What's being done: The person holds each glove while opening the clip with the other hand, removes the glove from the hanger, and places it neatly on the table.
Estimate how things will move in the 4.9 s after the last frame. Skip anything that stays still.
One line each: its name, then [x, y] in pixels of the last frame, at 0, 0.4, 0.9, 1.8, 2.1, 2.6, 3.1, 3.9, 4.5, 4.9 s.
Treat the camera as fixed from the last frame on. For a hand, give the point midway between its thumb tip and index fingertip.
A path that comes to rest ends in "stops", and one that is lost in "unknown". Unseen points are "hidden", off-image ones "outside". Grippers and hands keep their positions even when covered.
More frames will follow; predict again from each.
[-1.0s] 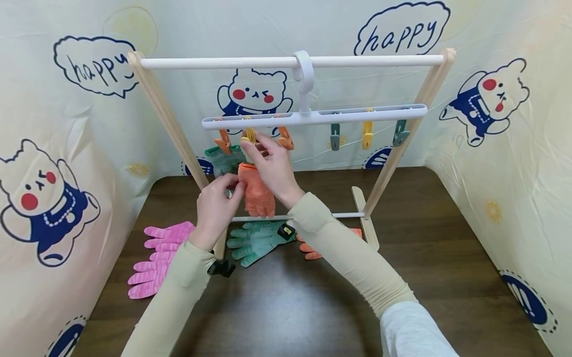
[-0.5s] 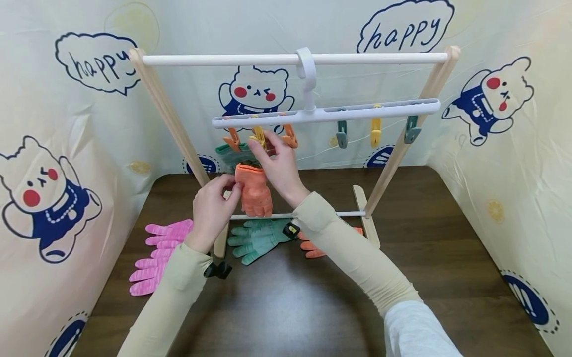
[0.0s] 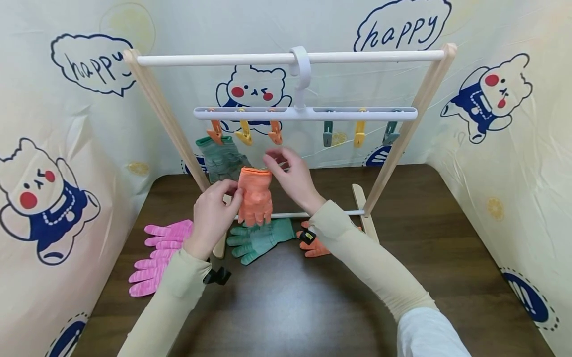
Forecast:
orange glove: [256, 196] [262, 203] [282, 224] [332, 283] [332, 281] [336, 270] [343, 278] [337, 277] [329, 280] [329, 280]
left hand: [233, 190] [241, 198] [269, 213] [333, 270] [336, 268] [327, 273] [337, 285] [324, 267] [290, 230] [271, 214]
right hand: [257, 155] [284, 165] [315, 169] [334, 173] [334, 174] [332, 175] [328, 178] [302, 176] [278, 167] [254, 148]

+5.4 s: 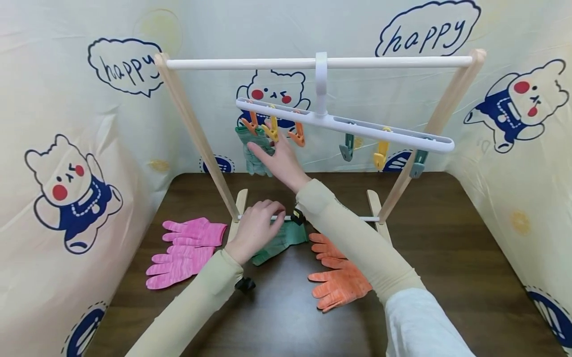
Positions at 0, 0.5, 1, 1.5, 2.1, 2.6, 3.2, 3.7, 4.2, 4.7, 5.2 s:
green glove: [255, 152] [255, 152] [257, 158] [253, 165] [252, 173] [250, 173] [244, 176] [243, 183] stops
left hand: [275, 213] [269, 205] [258, 188] [233, 165] [226, 160] [230, 171] stops
right hand: [250, 131] [249, 132] [247, 140] [243, 148] [247, 154] [269, 166] [233, 153] [229, 137] [227, 133] stops

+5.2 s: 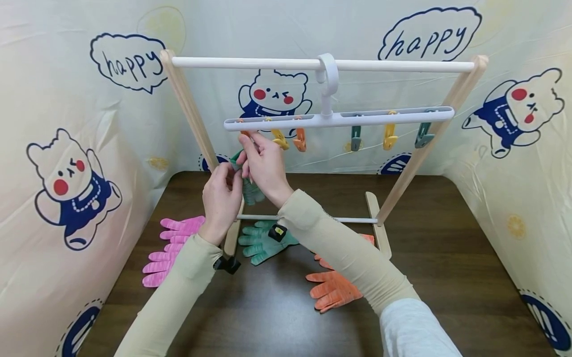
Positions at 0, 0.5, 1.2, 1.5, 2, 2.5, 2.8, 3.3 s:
green glove: [249, 184] [248, 186] [251, 194] [250, 199] [252, 211] [256, 229] [252, 248] [271, 274]
left hand: [230, 172] [229, 174] [232, 184] [232, 190] [235, 202] [243, 214] [255, 229] [276, 259]
right hand: [229, 133] [230, 132] [239, 133] [243, 149] [277, 172] [303, 182] [311, 187] [320, 191]

